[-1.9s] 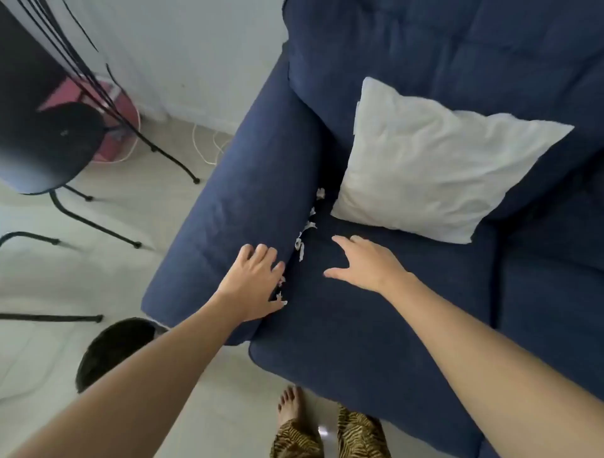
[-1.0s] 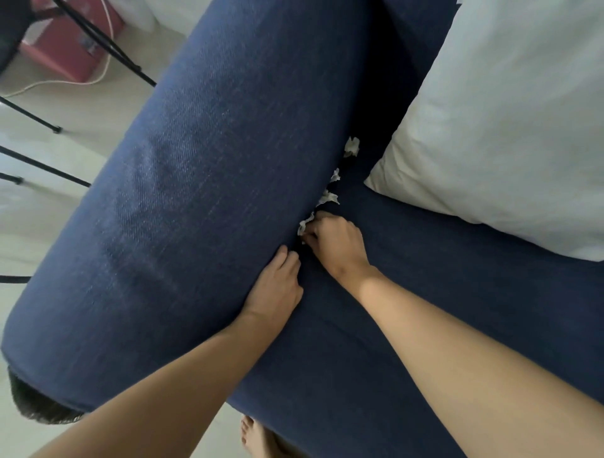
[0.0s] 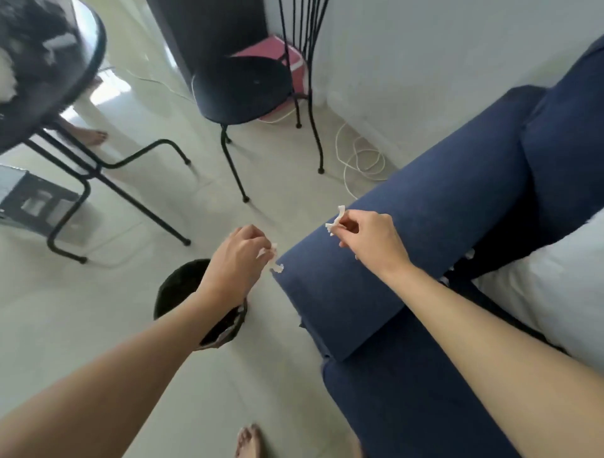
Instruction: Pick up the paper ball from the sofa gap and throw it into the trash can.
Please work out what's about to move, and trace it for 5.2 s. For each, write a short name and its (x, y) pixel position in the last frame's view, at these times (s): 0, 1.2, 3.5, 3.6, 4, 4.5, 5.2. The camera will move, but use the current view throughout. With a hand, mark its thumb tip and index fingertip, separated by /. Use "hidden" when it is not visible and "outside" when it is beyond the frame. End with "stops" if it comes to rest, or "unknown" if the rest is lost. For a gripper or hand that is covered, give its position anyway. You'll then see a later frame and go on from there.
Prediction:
crumpled white paper scrap: (336, 220) (165, 287) hidden hidden hidden hidden hidden
crumpled white paper scrap: (444, 280) hidden hidden hidden hidden (379, 225) (155, 292)
crumpled white paper scrap: (469, 254) hidden (471, 252) (473, 252) (493, 253) (442, 193) (173, 266)
left hand: (269, 250)/(268, 251) (133, 309)/(127, 282) unknown
right hand: (332, 224)/(335, 234) (172, 305)/(180, 252) (472, 256)/(476, 254) (472, 255)/(478, 253) (496, 261)/(482, 260) (446, 192)/(441, 203) (172, 265)/(182, 266)

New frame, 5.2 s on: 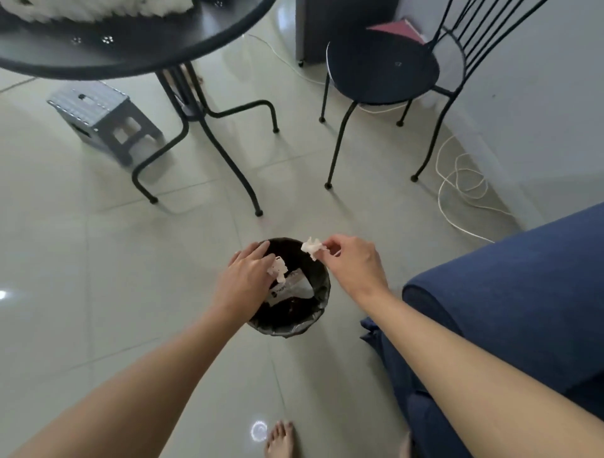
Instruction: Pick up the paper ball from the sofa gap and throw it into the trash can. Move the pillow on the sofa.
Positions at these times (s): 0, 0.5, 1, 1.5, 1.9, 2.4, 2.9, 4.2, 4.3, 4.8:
crumpled white paper scrap: (312, 247) (292, 266) hidden hidden hidden hidden hidden hidden hidden hidden
left hand: (272, 270)/(275, 265) (269, 285)/(257, 244) (285, 276)/(258, 226) (450, 256)/(414, 182) outside outside outside outside outside outside
right hand: (314, 247)/(319, 250) (302, 263)/(304, 262) (299, 260)/(323, 218) (485, 251)/(539, 196) outside outside outside outside outside outside

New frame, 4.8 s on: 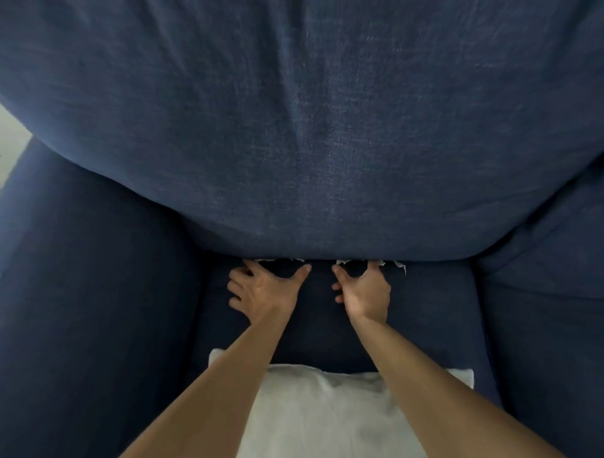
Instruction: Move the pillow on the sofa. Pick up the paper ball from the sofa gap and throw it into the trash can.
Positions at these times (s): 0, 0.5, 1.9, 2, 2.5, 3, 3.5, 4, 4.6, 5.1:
crumpled white paper scrap: (278, 260) (279, 262) hidden outside hidden hidden hidden hidden hidden hidden
crumpled white paper scrap: (344, 262) (349, 261) outside outside outside outside outside stops
left hand: (309, 263)/(249, 261) (283, 258)/(283, 266) outside outside outside outside unknown
right hand: (339, 263)/(355, 262) (345, 256)/(341, 261) outside outside outside outside outside outside (387, 315)/(442, 281) (376, 258)/(396, 259)

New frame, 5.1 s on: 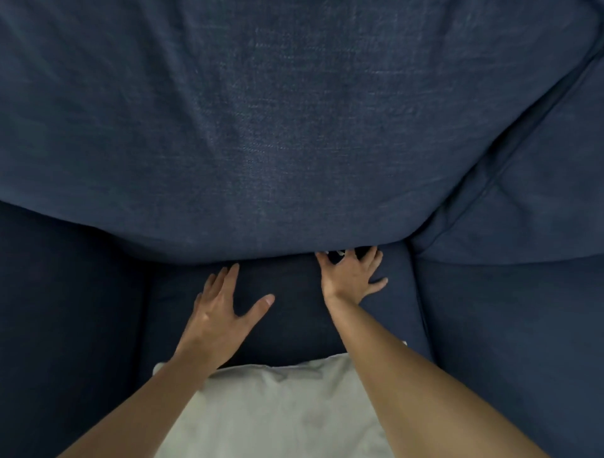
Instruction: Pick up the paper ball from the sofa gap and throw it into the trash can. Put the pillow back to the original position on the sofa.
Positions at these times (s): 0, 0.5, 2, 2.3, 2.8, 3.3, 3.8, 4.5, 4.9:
crumpled white paper scrap: (338, 252) (331, 256) hidden hidden outside hidden hidden hidden hidden
left hand: (269, 294)/(233, 260) (236, 300)/(207, 270) unknown
right hand: (318, 249)/(338, 247) (325, 253)/(319, 258) outside outside outside outside outside outside outside/(413, 402)

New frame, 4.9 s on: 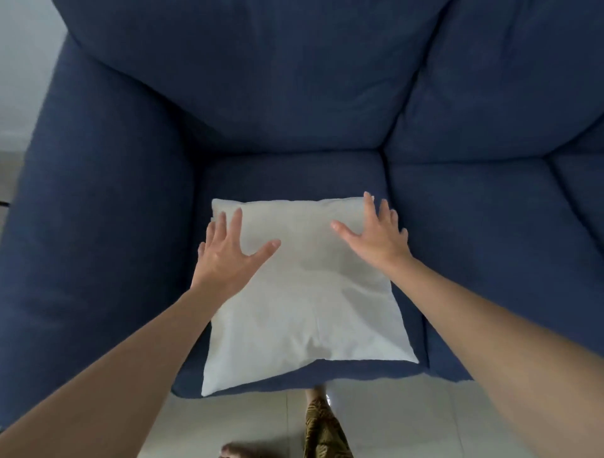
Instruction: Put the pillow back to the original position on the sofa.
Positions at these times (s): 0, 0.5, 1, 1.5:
white square pillow: (304, 288) (300, 288) (293, 86) (290, 89)
left hand: (277, 239)/(236, 207) (272, 233)/(219, 242) (266, 96)/(191, 72) (262, 97)/(202, 58)
right hand: (333, 221)/(368, 192) (341, 237)/(350, 229) (337, 95)/(373, 76) (327, 106)/(359, 84)

